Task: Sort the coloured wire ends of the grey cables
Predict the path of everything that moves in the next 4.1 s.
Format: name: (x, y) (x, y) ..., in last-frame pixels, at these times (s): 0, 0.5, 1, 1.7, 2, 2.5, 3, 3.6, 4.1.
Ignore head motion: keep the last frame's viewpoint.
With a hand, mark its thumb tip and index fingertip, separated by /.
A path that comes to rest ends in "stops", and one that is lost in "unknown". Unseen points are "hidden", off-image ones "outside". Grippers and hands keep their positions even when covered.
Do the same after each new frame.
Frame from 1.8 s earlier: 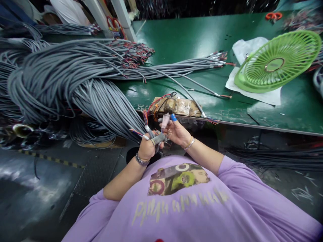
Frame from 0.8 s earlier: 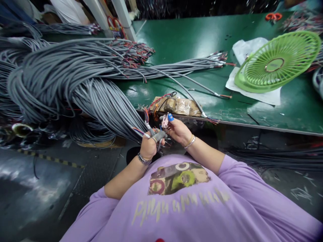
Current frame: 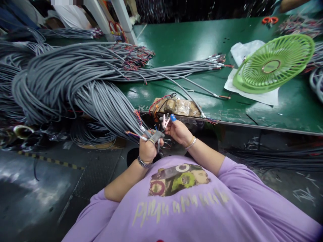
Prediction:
bunch of grey cables with coloured wire ends: (111, 106) (112, 105) (112, 107) (112, 107) (112, 107) (114, 108) (118, 109) (113, 109) (112, 109)
left hand: (161, 131)/(161, 136) (162, 132)/(161, 136) (159, 136)/(159, 141) (161, 133)/(162, 138) (161, 134)/(162, 138) (163, 141)/(162, 148) (168, 146)/(165, 151) (164, 142)/(163, 148) (162, 140)/(162, 146)
right hand: (169, 114)/(164, 122) (170, 110)/(163, 119) (171, 114)/(164, 122) (167, 112)/(163, 120) (171, 112)/(163, 121) (165, 133)/(168, 136) (163, 138)/(164, 139) (162, 140)/(164, 139) (162, 137)/(164, 136)

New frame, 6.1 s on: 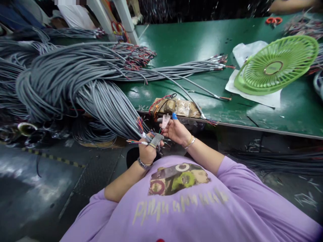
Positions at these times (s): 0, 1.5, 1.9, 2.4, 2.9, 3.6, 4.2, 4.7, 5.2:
bunch of grey cables with coloured wire ends: (112, 106) (111, 110) (108, 116) (110, 118) (105, 121) (102, 118) (111, 113) (110, 110) (111, 110)
left hand: (160, 135)/(161, 138) (160, 138)/(161, 142) (160, 141)/(159, 136) (163, 154)/(160, 146) unknown
right hand: (171, 112)/(162, 122) (179, 119)/(173, 126) (189, 127)/(187, 129) (166, 156)/(163, 145) (157, 156)/(155, 155) (179, 143)/(177, 141) (161, 151)/(163, 148) (165, 141)/(166, 139) (161, 139)/(166, 139)

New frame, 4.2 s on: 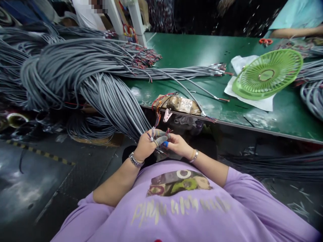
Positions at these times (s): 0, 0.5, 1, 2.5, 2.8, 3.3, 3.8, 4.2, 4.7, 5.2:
bunch of grey cables with coloured wire ends: (116, 101) (116, 98) (117, 98) (117, 97) (116, 97) (120, 95) (120, 93) stops
left hand: (167, 138)/(166, 135) (166, 138)/(164, 139) (163, 139)/(161, 143) (159, 135)/(158, 142) (159, 134)/(158, 142) (164, 130)/(160, 135) (166, 127)/(162, 133) (166, 130)/(161, 136) (165, 127)/(162, 135) (165, 127)/(162, 134)
right hand: (161, 144)/(163, 142) (165, 134)/(166, 133) (162, 131)/(167, 133) (157, 133)/(159, 131) (161, 126)/(164, 130) (172, 111)/(166, 121) (173, 107)/(164, 116) (175, 106)/(164, 117) (171, 110)/(164, 116) (171, 108)/(164, 115)

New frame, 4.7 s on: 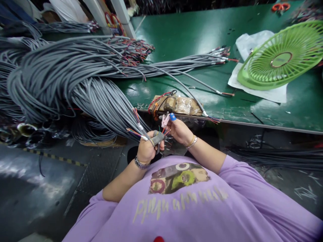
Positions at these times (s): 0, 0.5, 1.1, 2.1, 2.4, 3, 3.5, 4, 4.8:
left hand: (164, 134)/(162, 142) (164, 133)/(162, 140) (163, 134)/(163, 141) (160, 135)/(161, 142) (161, 132)/(161, 137) (162, 132)/(162, 139) (161, 134)/(162, 141) (165, 141)/(165, 149) (165, 144)/(164, 150)
right hand: (169, 113)/(162, 120) (169, 110)/(162, 119) (169, 114)/(164, 121) (169, 112)/(163, 121) (169, 113)/(164, 121) (171, 112)/(165, 122) (172, 109)/(163, 120) (165, 134)/(166, 135) (160, 140)/(163, 140)

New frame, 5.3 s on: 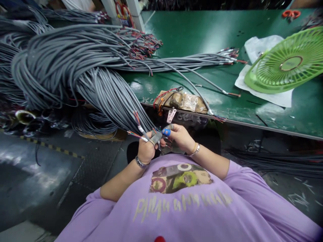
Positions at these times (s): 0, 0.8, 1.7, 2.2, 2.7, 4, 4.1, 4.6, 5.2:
left hand: (161, 133)/(161, 139) (167, 126)/(166, 132) (170, 126)/(167, 134) (165, 129)/(165, 136) (166, 126)/(166, 132) (167, 133)/(166, 142) (165, 132)/(164, 140) (166, 126)/(165, 130) (167, 127)/(166, 134)
right hand: (163, 131)/(167, 133) (174, 108)/(169, 117) (175, 108)/(168, 116) (172, 111)/(169, 118) (175, 106)/(166, 115) (174, 122)/(171, 127) (176, 115)/(171, 124) (176, 109)/(169, 118) (178, 107)/(167, 117)

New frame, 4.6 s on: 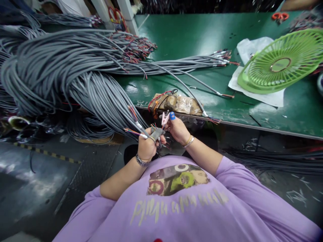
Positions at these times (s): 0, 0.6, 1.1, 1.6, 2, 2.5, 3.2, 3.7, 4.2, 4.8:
left hand: (161, 129)/(161, 134) (162, 131)/(162, 137) (167, 140)/(166, 147) (163, 136)/(163, 143) (161, 136)/(161, 144) (159, 136)/(159, 143) (161, 129)/(160, 136) (163, 130)/(160, 137) (161, 134)/(160, 142) (160, 129)/(160, 135)
right hand: (171, 112)/(165, 121) (172, 110)/(162, 120) (163, 134)/(166, 135) (166, 135)/(166, 134) (164, 135)/(165, 135) (169, 120)/(168, 126) (172, 111)/(166, 123) (170, 108)/(163, 118) stops

